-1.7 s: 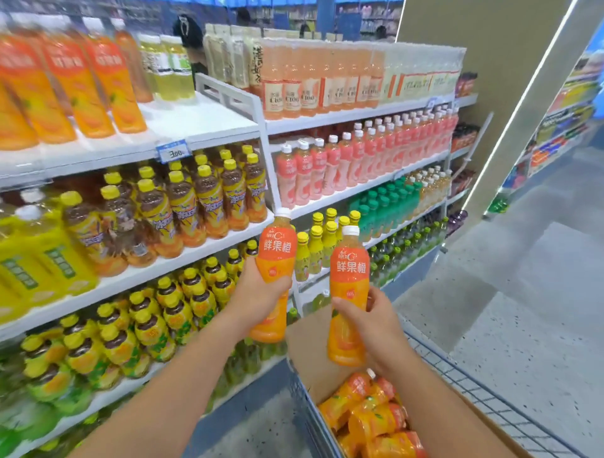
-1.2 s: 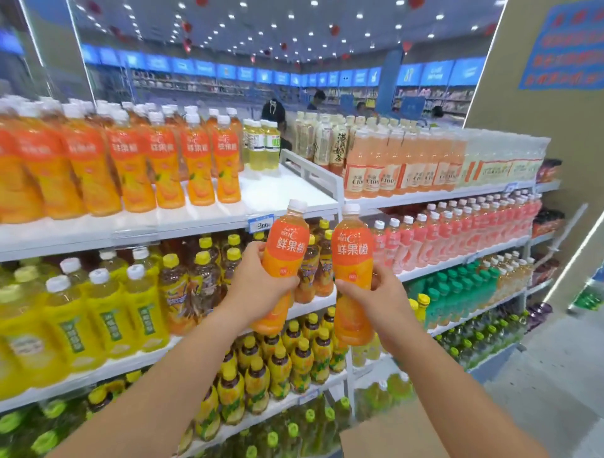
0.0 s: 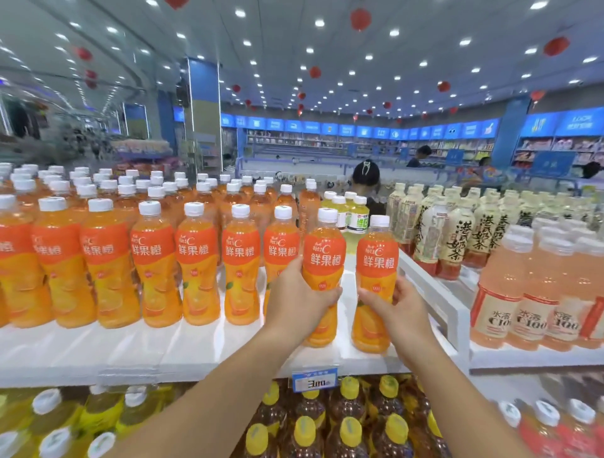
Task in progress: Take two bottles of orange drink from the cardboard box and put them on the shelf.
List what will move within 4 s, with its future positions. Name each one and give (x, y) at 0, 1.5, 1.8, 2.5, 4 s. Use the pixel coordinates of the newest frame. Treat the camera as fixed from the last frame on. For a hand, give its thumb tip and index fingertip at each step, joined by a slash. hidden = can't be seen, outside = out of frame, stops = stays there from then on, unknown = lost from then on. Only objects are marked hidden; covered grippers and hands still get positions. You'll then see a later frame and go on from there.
orange drink bottle: (323, 277) (323, 262) (322, 263) (323, 261) (302, 278)
orange drink bottle: (376, 283) (361, 267) (360, 266) (362, 267) (340, 282)
left hand: (344, 287)/(323, 261) (327, 293)/(315, 280) (326, 293)/(311, 279) (328, 292)/(315, 278) (355, 405)/(367, 386)
right hand: (359, 289)/(368, 278) (350, 293)/(350, 280) (349, 292)/(348, 279) (351, 292)/(349, 280) (432, 440)/(431, 407)

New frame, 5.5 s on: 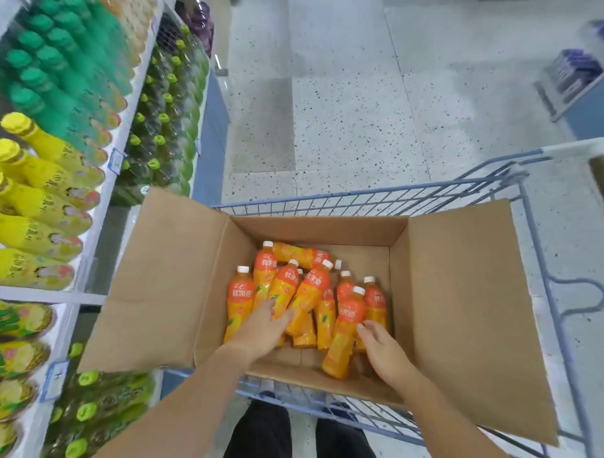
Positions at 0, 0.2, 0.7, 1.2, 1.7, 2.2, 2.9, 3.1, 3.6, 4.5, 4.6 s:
orange drink bottle: (281, 293) (281, 293) (282, 293) (274, 308) (247, 289) (123, 278) hidden hidden hidden hidden hidden
orange drink bottle: (345, 332) (345, 332) (345, 331) (340, 328) (339, 299) (254, 236) hidden hidden hidden hidden hidden
left hand: (293, 308)/(276, 299) (291, 305)/(276, 306) (294, 306)/(273, 292) (285, 326)/(279, 315) (272, 310)/(261, 294) (193, 283)/(166, 274) unknown
right hand: (358, 324)/(361, 322) (352, 327)/(359, 325) (331, 326)/(352, 324) (327, 324)/(346, 311) (322, 294)/(340, 278) (239, 235)/(248, 196) unknown

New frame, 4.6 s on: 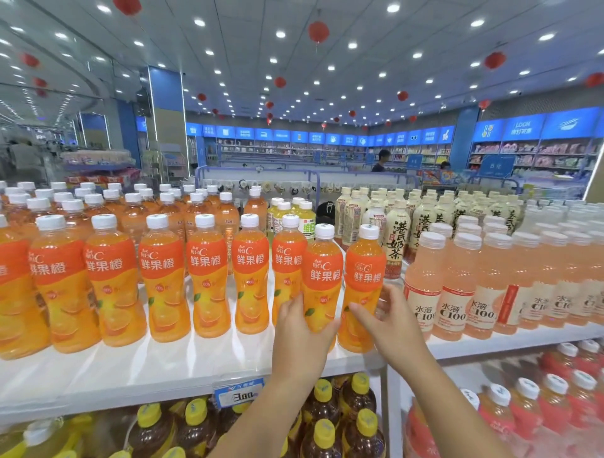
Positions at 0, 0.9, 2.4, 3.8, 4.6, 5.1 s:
orange drink bottle: (322, 286) (326, 277) (324, 269) (314, 279) stops
orange drink bottle: (362, 288) (360, 274) (359, 267) (348, 278) stops
left hand: (340, 315)/(322, 290) (335, 311)/(319, 308) (326, 299)/(317, 297) outside unknown
right hand: (349, 305)/(363, 284) (357, 299)/(361, 299) (355, 293)/(356, 303) outside unknown

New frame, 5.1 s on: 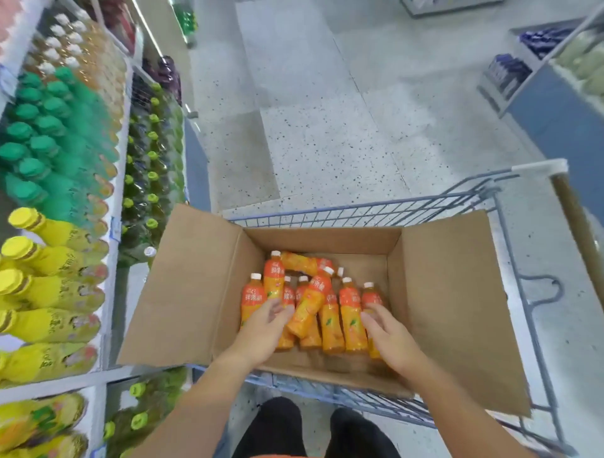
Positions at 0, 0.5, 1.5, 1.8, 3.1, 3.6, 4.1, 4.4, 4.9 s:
orange drink bottle: (311, 302) (313, 298) (308, 312) (307, 307) outside hidden hidden hidden hidden
orange drink bottle: (373, 318) (373, 313) (371, 330) (362, 321) (99, 215) hidden hidden hidden hidden
left hand: (293, 305)/(284, 298) (310, 299)/(302, 295) (320, 320)/(307, 307) (320, 314)/(307, 302) outside unknown
right hand: (360, 315)/(363, 305) (362, 322)/(368, 322) (358, 322)/(379, 321) (349, 321)/(358, 315) (12, 270)/(44, 231) unknown

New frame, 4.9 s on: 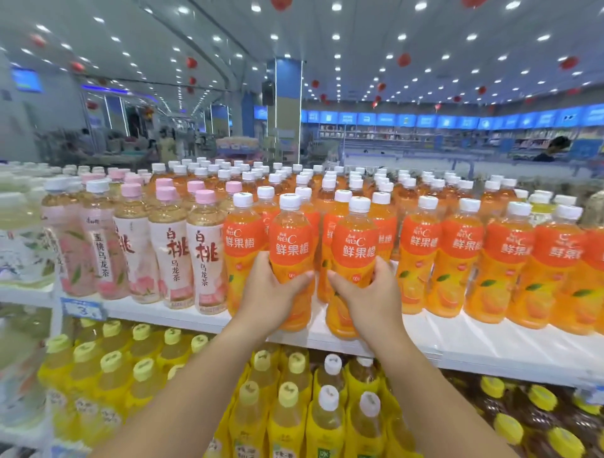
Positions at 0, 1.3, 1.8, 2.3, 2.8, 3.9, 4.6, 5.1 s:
orange drink bottle: (351, 268) (339, 265) (338, 264) (339, 264) (336, 263) hidden hidden hidden
left hand: (316, 271)/(292, 255) (302, 288)/(287, 269) (302, 288)/(283, 266) (301, 289)/(285, 266) (300, 294)/(283, 268) outside unknown
right hand: (330, 273)/(345, 260) (321, 291)/(330, 277) (322, 294)/(331, 275) (322, 295)/(332, 276) (322, 294)/(332, 276) outside unknown

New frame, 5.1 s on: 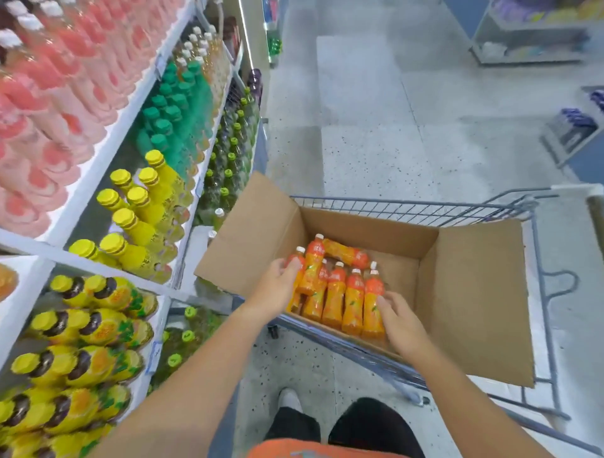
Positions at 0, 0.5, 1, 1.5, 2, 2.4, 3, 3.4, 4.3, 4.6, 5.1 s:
orange drink bottle: (354, 302) (354, 302) (354, 302) (354, 299) (353, 303) (342, 280) (324, 218) (325, 154) (62, 244) hidden hidden
orange drink bottle: (374, 305) (374, 305) (374, 305) (373, 305) (378, 302) (374, 283) (374, 233) (386, 166) (190, 169) outside hidden
left hand: (299, 256)/(292, 260) (347, 269)/(333, 275) (360, 296)/(356, 302) (364, 309)/(350, 300) (358, 310)/(352, 307) (348, 289)/(341, 283) (338, 224)/(330, 215) (336, 167)/(329, 155) (121, 248)/(72, 234) unknown
right hand: (378, 294)/(383, 289) (386, 286)/(390, 291) (380, 299)/(386, 304) (368, 298)/(374, 304) (366, 296)/(372, 301) (362, 275)/(369, 280) (361, 229)/(372, 225) (371, 167)/(380, 161) (173, 201)/(170, 171) outside unknown

